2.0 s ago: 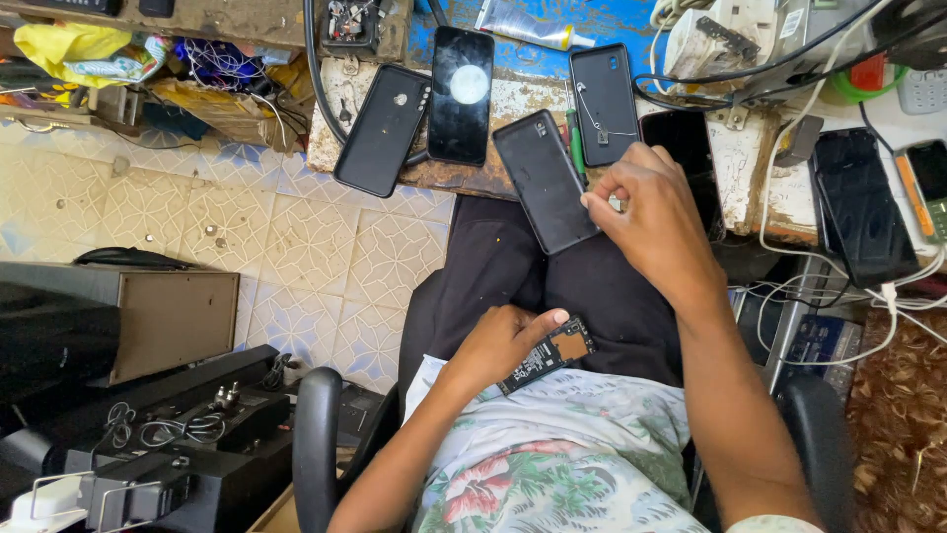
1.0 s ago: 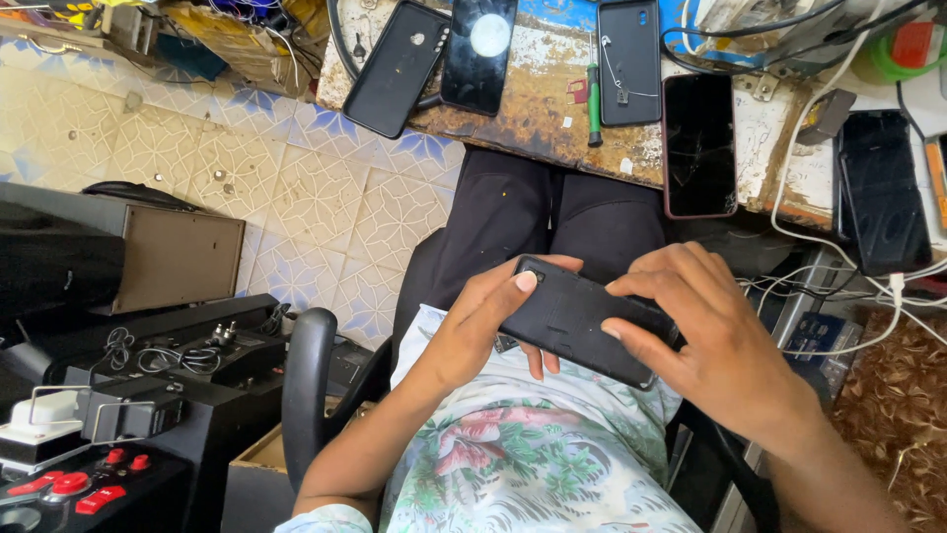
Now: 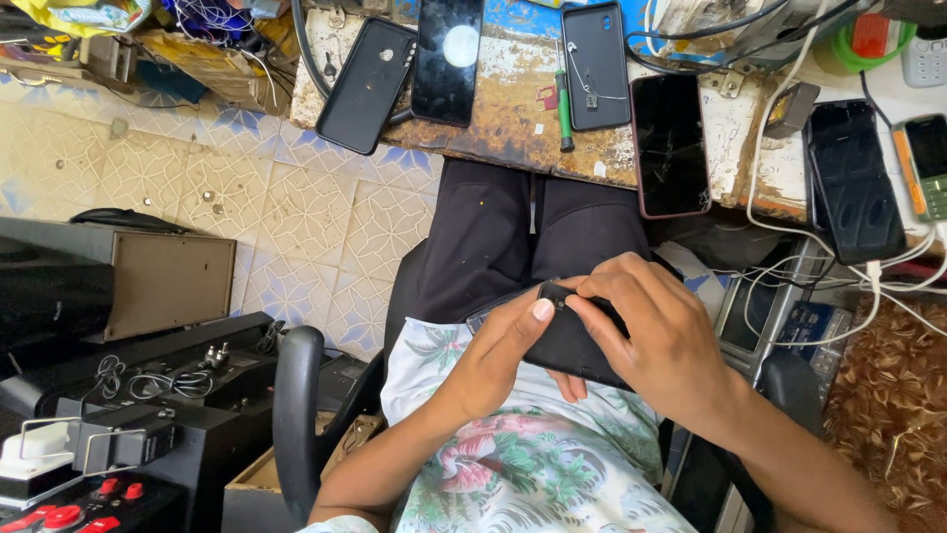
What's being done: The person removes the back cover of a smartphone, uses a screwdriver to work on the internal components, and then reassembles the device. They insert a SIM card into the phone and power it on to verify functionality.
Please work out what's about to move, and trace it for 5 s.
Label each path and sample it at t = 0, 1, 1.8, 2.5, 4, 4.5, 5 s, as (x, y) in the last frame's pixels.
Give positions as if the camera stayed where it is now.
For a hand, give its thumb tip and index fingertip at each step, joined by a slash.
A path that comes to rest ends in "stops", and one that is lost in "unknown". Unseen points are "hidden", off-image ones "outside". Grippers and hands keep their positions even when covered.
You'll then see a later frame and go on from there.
black phone back cover: (580, 336) (588, 343) (593, 328) (588, 328) (594, 328) (590, 320) (585, 318)
left hand: (546, 302)/(604, 297) (567, 321)/(598, 338) (543, 313)/(581, 284) (547, 310)/(577, 277) (559, 321)/(566, 253) (552, 309)/(558, 243) (548, 307)/(553, 242)
right hand: (570, 300)/(582, 293) (584, 295)/(589, 299) (587, 297)/(596, 283) (582, 319)/(601, 307) (594, 295)/(601, 292) (592, 288)/(606, 287) (593, 284)/(599, 286)

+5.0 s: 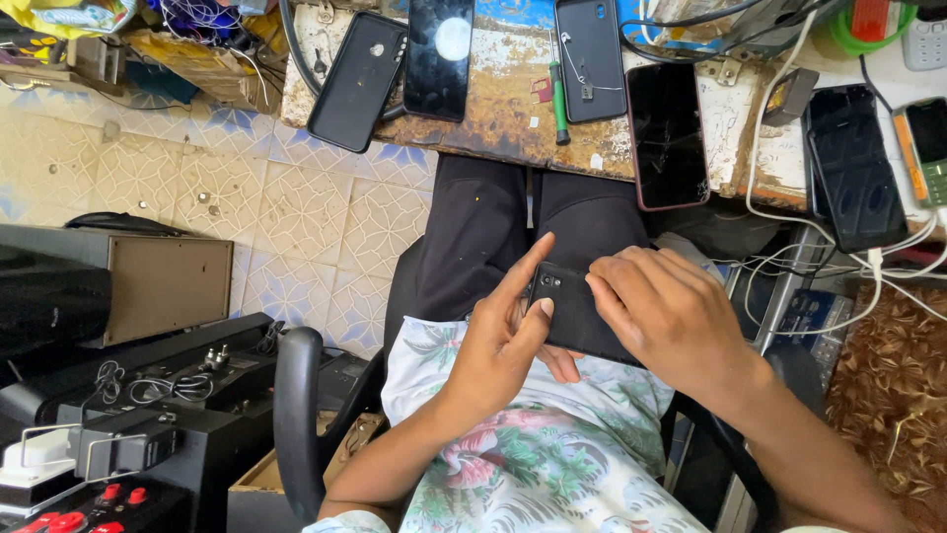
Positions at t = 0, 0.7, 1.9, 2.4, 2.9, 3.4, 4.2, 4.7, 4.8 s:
black phone back cover: (587, 314) (483, 233) (431, 234) stops
Samsung phone with exposed battery: hidden (522, 314) (467, 288) (437, 271) (423, 268) (443, 266) (451, 267) (469, 269) (470, 269)
green-handled screwdriver: (559, 96) (559, 96) (559, 96) (561, 98) (588, 352) (582, 352) (573, 359) (578, 359) (586, 361)
left hand: (549, 304)/(553, 237) (436, 236)/(433, 199) (411, 257)/(520, 251) (366, 246)/(489, 215) (362, 252)/(461, 206) (382, 249)/(481, 205) (401, 252)/(484, 211) (422, 245)/(504, 213) (422, 245)/(504, 213)
right hand: (594, 280)/(601, 281) (568, 333)/(546, 267) (551, 154)/(567, 100) (567, 117)/(561, 94) (634, 373)/(623, 344) (627, 365)/(616, 345) (602, 410)/(576, 336) (616, 384)/(596, 348) (624, 380)/(606, 348)

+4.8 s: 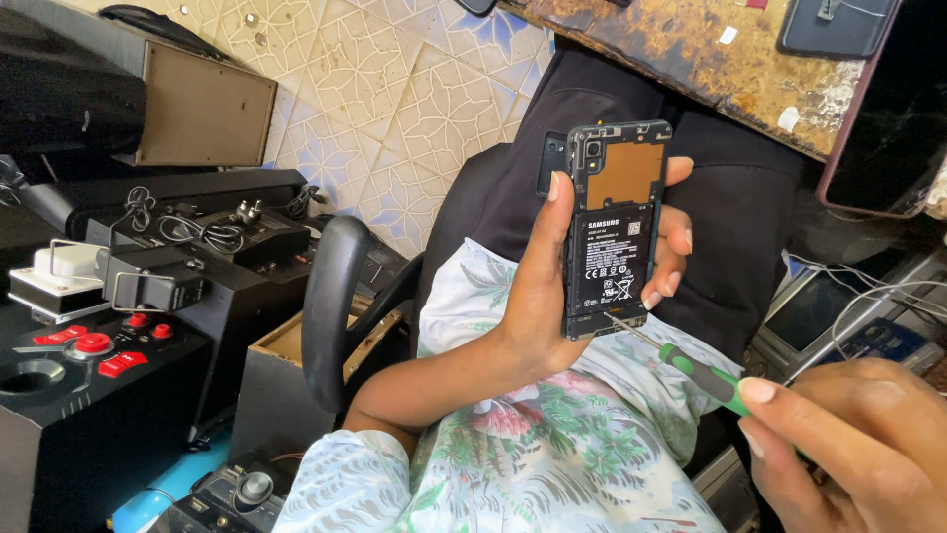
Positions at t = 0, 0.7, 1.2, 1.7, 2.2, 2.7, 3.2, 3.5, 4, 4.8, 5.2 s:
green-handled screwdriver: (712, 381) (711, 402) (711, 398) (697, 397) (702, 396) (736, 403) (763, 404) (762, 402) (724, 391) (734, 402) (739, 398)
left hand: (559, 177)/(684, 164) (560, 170)/(672, 171) (561, 173)/(673, 169) (558, 173)/(658, 164) (566, 174)/(667, 174) (564, 171)/(687, 175) (571, 168)/(694, 178) (566, 170)/(690, 172) (550, 182)/(664, 165) (562, 175)/(681, 178) (565, 173)/(683, 179)
right hand: (756, 421)/(748, 378) (751, 438)/(750, 398) (752, 434)/(749, 390) (735, 437)/(713, 382) (724, 445)/(718, 371) (773, 432)/(774, 395) (807, 432)/(797, 370) (804, 427)/(791, 378) (733, 448)/(741, 377) (769, 443)/(752, 399) (769, 448)/(757, 384)

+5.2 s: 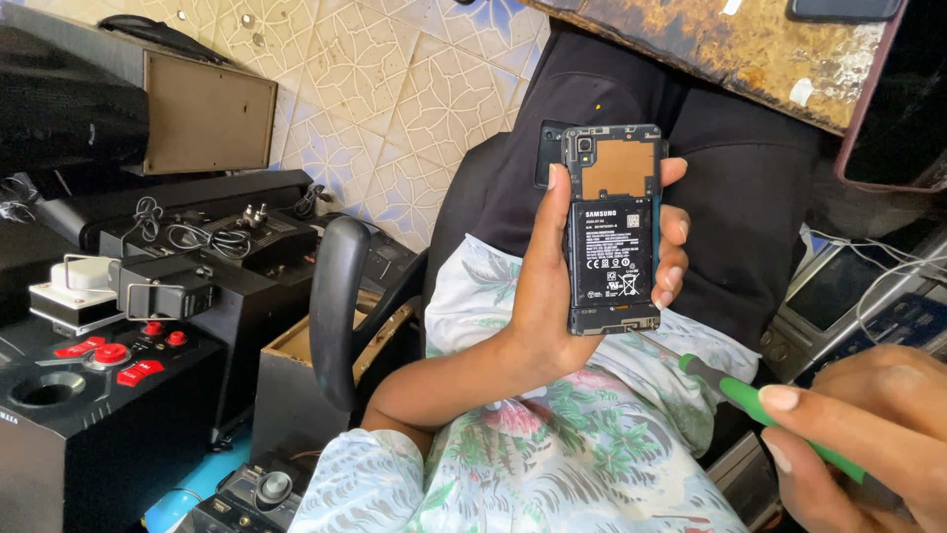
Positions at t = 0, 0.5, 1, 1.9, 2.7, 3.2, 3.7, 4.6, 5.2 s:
green-handled screwdriver: (747, 397) (800, 402) (791, 404) (667, 410) (666, 407) (712, 416) (866, 399) (799, 361) (749, 349)
left hand: (556, 167)/(681, 168) (566, 166)/(686, 175) (569, 165)/(685, 175) (573, 163)/(687, 175) (583, 164)/(689, 182) (575, 153)/(701, 163) (556, 149)/(692, 151) (549, 148)/(691, 140) (557, 158)/(677, 148)
right hand: (782, 446)/(767, 380) (846, 435)/(833, 371) (841, 458)/(831, 385) (694, 407)/(612, 334) (688, 427)/(615, 334) (689, 403)/(638, 328) (882, 424)/(876, 435) (808, 382)/(836, 374) (765, 386)/(763, 353)

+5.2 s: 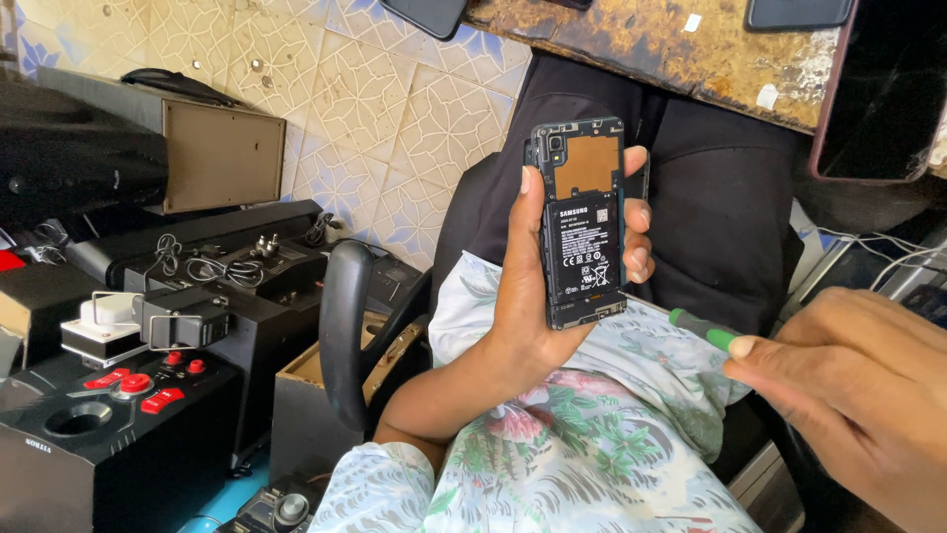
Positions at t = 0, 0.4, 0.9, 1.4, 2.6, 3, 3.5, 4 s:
Samsung phone with exposed battery: (580, 224) (593, 229) (588, 227) (594, 232) (603, 235) stops
green-handled screwdriver: (722, 339) (728, 347) (754, 357) (765, 364) (784, 365) (785, 358) (771, 358) (775, 361)
left hand: (528, 171)/(639, 154) (540, 175)/(651, 164) (538, 169)/(651, 164) (544, 171)/(658, 171) (554, 172)/(669, 175) (559, 170)/(674, 174) (562, 172)/(674, 175) (566, 172)/(679, 178)
right hand: (741, 374)/(735, 342) (742, 388)/(740, 335) (743, 407)/(752, 325) (754, 393)/(763, 333) (771, 386)/(779, 320) (774, 372)/(780, 311) (755, 381)/(752, 314) (759, 388)/(758, 319)

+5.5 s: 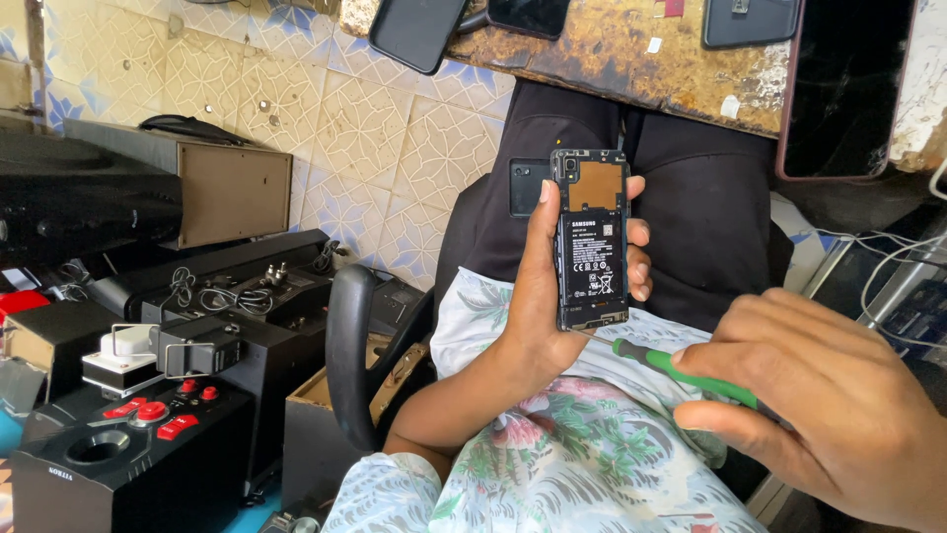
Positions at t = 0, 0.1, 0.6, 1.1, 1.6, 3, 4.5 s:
black phone back cover: (530, 184) (530, 184) (530, 184) (530, 184) (530, 184) (530, 184) (586, 175)
Samsung phone with exposed battery: (592, 238) (592, 240) (592, 239) (530, 224) (506, 229) (565, 223) (744, 141)
green-handled screwdriver: (684, 372) (677, 371) (680, 371) (738, 70) (656, 46) outside outside
left hand: (547, 186)/(639, 183) (549, 186)/(641, 183) (548, 186)/(640, 183) (468, 188)/(564, 160) (468, 195)/(535, 174) (499, 194)/(536, 161) (581, 221)/(569, 129)
right hand: (676, 418)/(679, 360) (680, 408)/(675, 372) (684, 400)/(669, 363) (742, 125)/(734, 95) (654, 98)/(639, 58) (575, 280)/(587, 181) (709, 198)/(707, 139)

